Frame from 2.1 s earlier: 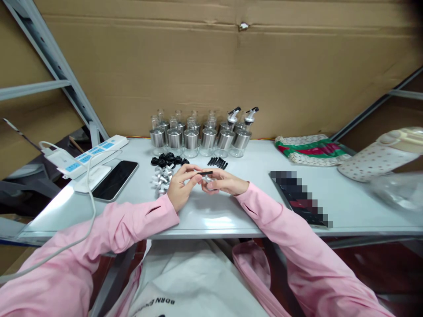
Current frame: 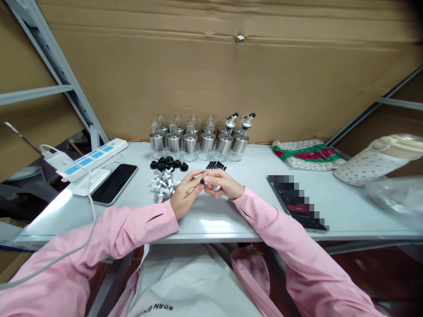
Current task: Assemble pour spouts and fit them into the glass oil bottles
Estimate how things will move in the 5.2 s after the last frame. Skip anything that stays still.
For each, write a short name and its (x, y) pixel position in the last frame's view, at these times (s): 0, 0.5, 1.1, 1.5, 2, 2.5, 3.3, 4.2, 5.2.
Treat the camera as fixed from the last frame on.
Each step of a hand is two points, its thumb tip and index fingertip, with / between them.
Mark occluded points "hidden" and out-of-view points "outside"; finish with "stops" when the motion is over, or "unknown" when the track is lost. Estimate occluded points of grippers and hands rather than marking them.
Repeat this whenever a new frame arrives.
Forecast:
assembled silver pour spout with black lever: (210, 183) (229, 161) (204, 131) (227, 129) (222, 152) (216, 150) (213, 166) (222, 144) (212, 121)
glass oil bottle with steel sleeve: (207, 143) (207, 143) (205, 142) (212, 144) (202, 191) (205, 191) (206, 194) (210, 184) (206, 144)
left hand: (201, 185)/(210, 173) (204, 188)/(207, 178) (205, 189)/(206, 181) (202, 186)/(197, 171) (212, 215)/(211, 198) (211, 217)/(212, 194) (211, 217)/(213, 198) (216, 208)/(211, 181) (209, 196)/(207, 184)
right hand: (203, 177)/(210, 187) (226, 149)/(230, 163) (207, 134)/(203, 128) (216, 127)/(221, 123) (208, 158)/(217, 153) (225, 144)/(207, 152) (213, 167)/(201, 170) (220, 157)/(212, 155) (207, 127)/(218, 114)

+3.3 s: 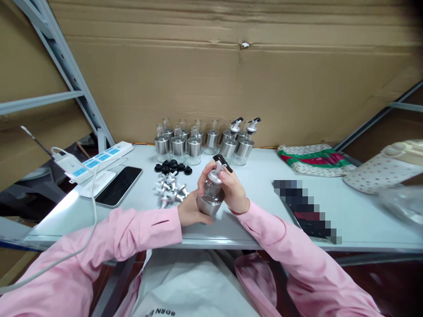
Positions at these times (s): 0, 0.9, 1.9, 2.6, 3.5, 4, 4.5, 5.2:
assembled silver pour spout with black lever: (218, 171) (227, 149) (216, 125) stops
glass oil bottle with steel sleeve: (210, 199) (214, 188) (210, 148) stops
silver spout body: hidden hidden hidden (184, 187) (208, 192) (203, 184) stops
left hand: (215, 222)/(217, 203) (220, 214)/(215, 186) (213, 201)/(211, 188) (217, 206)/(218, 201) (205, 181)/(212, 200) (202, 179)/(207, 187) (211, 188)/(212, 197) (209, 185)/(210, 193)
right hand: (218, 172)/(205, 174) (225, 162)/(216, 160) (211, 131)/(222, 118) (186, 189)/(181, 185) (208, 188)/(203, 187) (208, 185)/(206, 179) (212, 182)/(204, 179) (226, 188)/(221, 188)

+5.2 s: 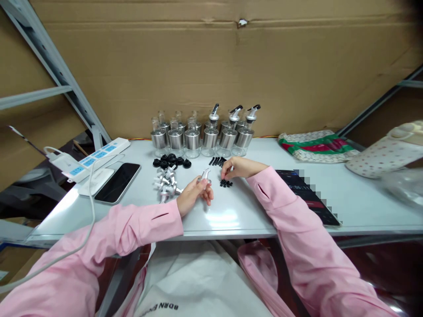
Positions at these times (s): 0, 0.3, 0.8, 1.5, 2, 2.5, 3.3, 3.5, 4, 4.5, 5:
silver spout body: (204, 176) (205, 176) (205, 175) (205, 175) (206, 175) (207, 176) (206, 177) (207, 178) (208, 178) (189, 159) (211, 163)
black ribbed stopper: (187, 164) (187, 164) (187, 164) (187, 164) (187, 164) (187, 164) (187, 164) (187, 164) (187, 164) (186, 165) (195, 169)
small black spout tip: (223, 180) (223, 179) (222, 175) (222, 173) (216, 165) (212, 169) (212, 170) (213, 172) (211, 171) (213, 163) (214, 154)
left hand: (208, 178)/(209, 186) (208, 178)/(210, 186) (208, 178)/(210, 186) (209, 178)/(210, 186) (209, 178)/(209, 186) (209, 178)/(209, 187) (211, 181)/(214, 185) (213, 183)/(216, 184) (211, 183)/(213, 187) (208, 179)/(210, 186) (200, 169)/(207, 181)
right hand: (226, 179)/(221, 180) (226, 180)/(221, 179) (224, 174)/(219, 175) (225, 177)/(223, 177) (217, 169)/(217, 165) (214, 177)/(216, 171) (214, 171)/(202, 173) (216, 171)/(205, 174) (214, 170)/(206, 174) (192, 152)/(189, 156) (212, 151)/(209, 159)

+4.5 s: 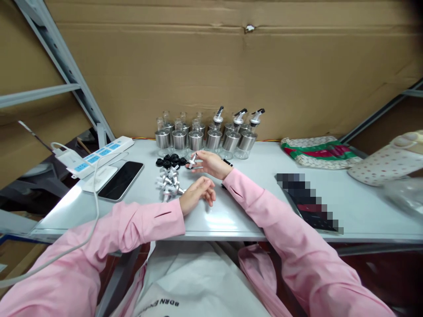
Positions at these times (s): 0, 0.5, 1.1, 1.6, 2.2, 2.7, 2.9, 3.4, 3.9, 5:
silver spout body: (192, 160) (215, 165) (220, 175) (230, 161) (223, 166) (216, 172) (216, 172) (218, 176) (218, 180) (213, 173)
black ribbed stopper: (189, 166) (199, 170) (199, 175) (206, 182) (211, 180) (210, 178) (211, 177) (213, 180) (211, 180) (207, 176)
small black spout tip: (217, 165) (219, 156) (225, 168) hidden hidden hidden hidden hidden hidden hidden
left hand: (212, 180)/(212, 188) (204, 170)/(210, 182) (208, 176)/(206, 176) (212, 189)/(207, 184) (208, 181)/(211, 184) (208, 175)/(210, 183) (208, 176)/(212, 183) (214, 183)/(214, 185) (213, 182)/(212, 184) (210, 178)/(206, 181)
right hand: (196, 153)/(193, 157) (217, 153)/(213, 160) (225, 166)/(218, 171) (227, 146)/(225, 155) (218, 155)/(211, 163) (218, 171)/(211, 169) (219, 173)/(218, 171) (220, 178)/(220, 175) (219, 183)/(222, 178) (224, 176)/(218, 177)

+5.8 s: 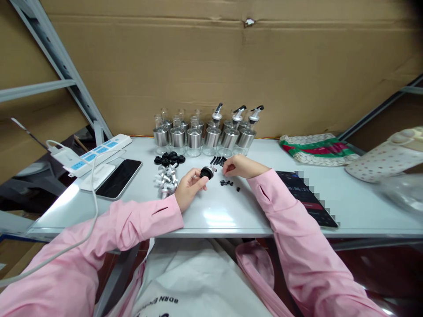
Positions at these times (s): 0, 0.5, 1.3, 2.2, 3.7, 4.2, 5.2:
right hand: (227, 176)/(224, 176) (225, 176)/(222, 177) (220, 172)/(217, 174) (219, 171)/(217, 167) (224, 178)/(219, 178) (227, 184)/(222, 181) (227, 176)/(223, 175)

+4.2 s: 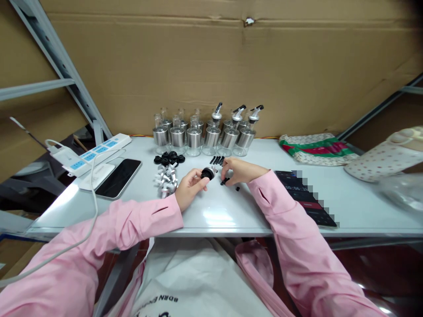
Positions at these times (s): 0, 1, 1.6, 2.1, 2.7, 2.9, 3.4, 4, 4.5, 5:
small black plug: (237, 188) (237, 188) (237, 188) (237, 188) (237, 188) (237, 188) (236, 187) (232, 177) (231, 178) hidden
right hand: (227, 184)/(221, 181) (227, 175)/(222, 174) (227, 183)/(223, 180) (225, 176)/(221, 177) (230, 172)/(227, 172) (230, 175)/(227, 174) (241, 194)/(240, 190) (236, 179)/(231, 178) (238, 180)/(230, 178) (234, 187)/(225, 179)

